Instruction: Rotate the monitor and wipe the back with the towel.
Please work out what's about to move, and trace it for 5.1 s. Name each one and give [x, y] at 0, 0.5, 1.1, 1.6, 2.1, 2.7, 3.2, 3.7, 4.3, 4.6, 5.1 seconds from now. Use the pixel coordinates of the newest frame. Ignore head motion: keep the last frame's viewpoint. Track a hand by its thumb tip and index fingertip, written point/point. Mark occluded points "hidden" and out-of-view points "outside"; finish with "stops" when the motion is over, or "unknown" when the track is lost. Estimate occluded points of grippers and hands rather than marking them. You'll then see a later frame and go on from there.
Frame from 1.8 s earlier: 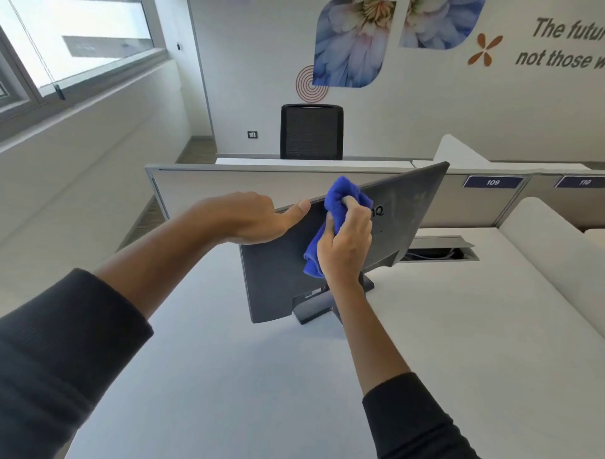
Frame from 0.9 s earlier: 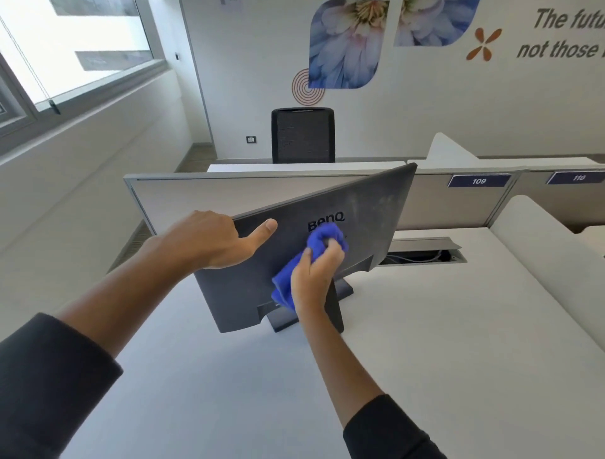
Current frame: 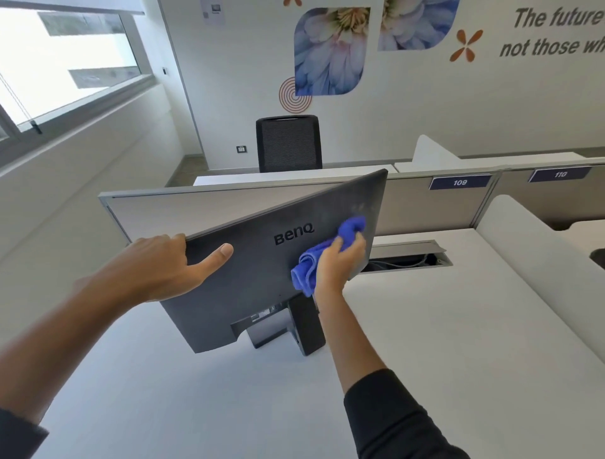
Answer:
black BenQ monitor: [279, 264] [282, 261] [279, 264] [276, 265] [274, 266] [282, 261] [285, 260] [279, 260] [271, 263] [265, 266] [260, 269]
blue towel: [321, 256] [346, 223] [337, 263] [345, 263] [353, 263] [265, 291] [277, 287] [281, 277] [247, 296] [238, 301] [237, 321]
left hand: [229, 255]/[176, 270] [222, 255]/[182, 261] [191, 259]/[163, 261] unknown
right hand: [339, 241]/[349, 234] [364, 220]/[368, 210] [361, 254]/[366, 252] unknown

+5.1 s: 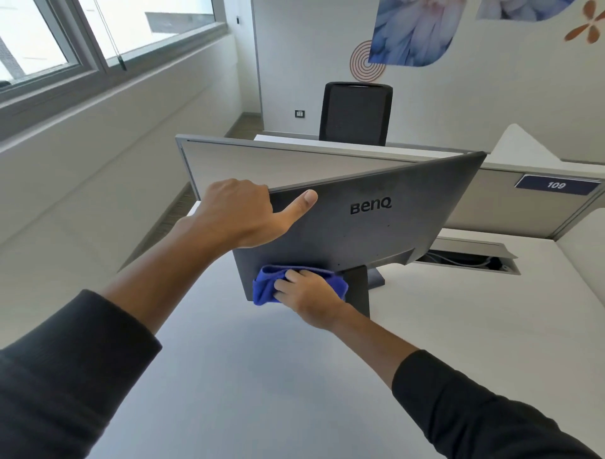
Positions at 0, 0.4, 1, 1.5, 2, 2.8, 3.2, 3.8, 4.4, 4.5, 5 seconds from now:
black BenQ monitor: [346, 233] [343, 232] [345, 231] [350, 231] [354, 232] [355, 232] [354, 231] [353, 232] [356, 233] [356, 233] [362, 233]
blue towel: [293, 280] [284, 259] [272, 288] [344, 293] [343, 305] [330, 316] [332, 335] [279, 321] [332, 323] [376, 297] [384, 270]
right hand: [294, 296]/[286, 299] [286, 277]/[274, 279] [277, 301]/[265, 301] [356, 306]/[349, 283] [358, 298]/[368, 285] [344, 314]/[342, 303] [346, 337]/[349, 324] [302, 303]/[305, 297] [338, 300]/[336, 293] [382, 283]/[378, 279] [393, 275]/[394, 271]

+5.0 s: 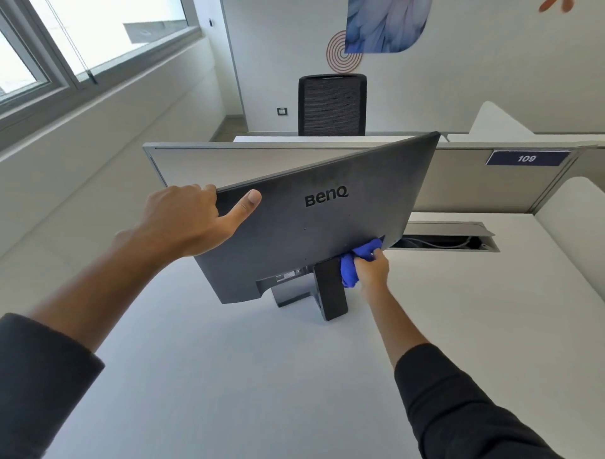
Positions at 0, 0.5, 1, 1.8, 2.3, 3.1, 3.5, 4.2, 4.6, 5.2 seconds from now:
black BenQ monitor: [310, 225] [313, 225] [309, 224] [293, 223] [300, 221] [311, 222] [310, 223] [290, 221] [288, 222] [271, 226]
blue towel: [355, 260] [354, 275] [343, 237] [270, 178] [418, 158] [422, 162] [381, 237] [300, 206] [289, 201] [236, 281]
left hand: [255, 203]/[207, 216] [256, 202]/[207, 217] [251, 199]/[207, 217] [239, 203]/[215, 202] [255, 215]/[211, 206] [260, 220]/[209, 209] [248, 210]/[216, 194] [194, 177]/[219, 181] [192, 171]/[208, 195] [177, 155]/[196, 206]
right hand: [364, 264]/[365, 260] [364, 270]/[360, 269] [344, 234]/[351, 220] [280, 198]/[272, 175] [428, 142]/[427, 131] [444, 150]/[437, 142] [399, 225]/[398, 215] [321, 224]/[315, 208] [298, 222]/[293, 205] [246, 303]/[232, 302]

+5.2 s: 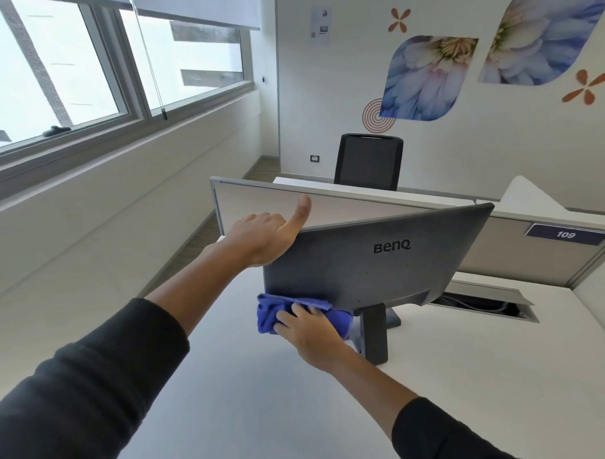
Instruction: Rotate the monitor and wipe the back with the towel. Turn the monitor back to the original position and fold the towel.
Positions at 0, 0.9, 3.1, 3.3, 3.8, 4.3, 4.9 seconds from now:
black BenQ monitor: [364, 269] [366, 272] [367, 267] [368, 269] [370, 269] [387, 275] [381, 260]
blue towel: [298, 313] [356, 338] [404, 403] stops
left hand: [309, 203]/[290, 242] [313, 219]/[269, 249] [381, 235]/[408, 223] [383, 235]/[406, 223] [394, 222]/[398, 215] [366, 209]/[384, 205] [336, 198]/[372, 197]
right hand: [299, 336]/[286, 334] [345, 349]/[336, 335] unknown

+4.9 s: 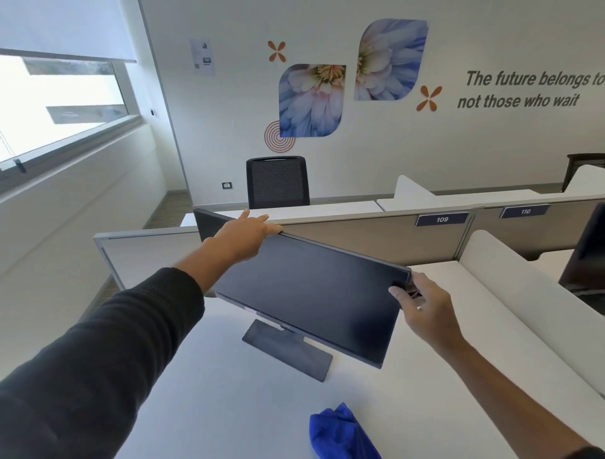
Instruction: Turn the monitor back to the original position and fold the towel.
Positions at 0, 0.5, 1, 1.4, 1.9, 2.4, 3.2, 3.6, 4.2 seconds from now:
black BenQ monitor: [301, 287] [294, 279] stops
blue towel: [340, 435] [340, 435] [340, 435] [340, 435] [340, 435] [340, 435] [340, 435] [340, 435] outside
left hand: [242, 235]/[279, 226] [234, 232]/[260, 224] [209, 237]/[235, 232] [209, 243]/[236, 232] [232, 256]/[229, 235] [260, 329]/[228, 296] [285, 358]/[256, 322] [291, 354]/[280, 355] [349, 457]/[322, 456]
right hand: [393, 289]/[397, 283] [396, 261]/[393, 253] [399, 245]/[393, 235] [398, 241]/[394, 231] [401, 246]/[402, 240] [364, 325]/[374, 295] [339, 328]/[349, 295] [343, 340]/[350, 315] [353, 440]/[361, 422]

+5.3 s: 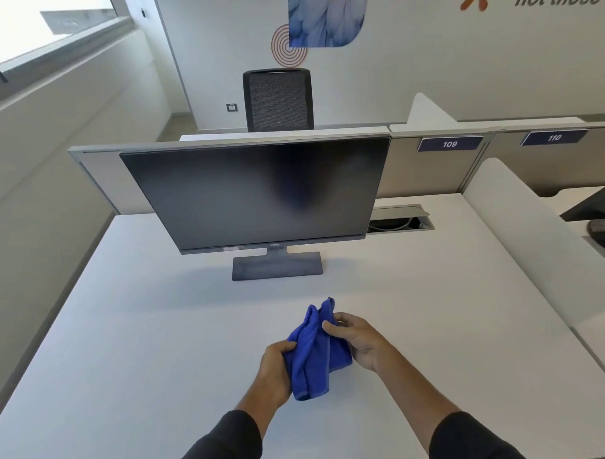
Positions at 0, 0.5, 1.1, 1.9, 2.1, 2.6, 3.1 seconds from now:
blue towel: [317, 351] [342, 344] [393, 310] [415, 286] [422, 288] [410, 285] [404, 284]
left hand: [302, 347]/[308, 343] [335, 318]/[335, 326] [356, 296]/[372, 302] [392, 305]/[374, 287] [387, 308]/[372, 288] [388, 310]/[385, 294] [365, 315]/[360, 295]
right hand: [322, 325]/[323, 325] [346, 318]/[343, 314] [410, 298]/[407, 295] [435, 289]/[443, 269] [438, 284]/[452, 274] [401, 291]/[406, 280] [385, 313]/[396, 289]

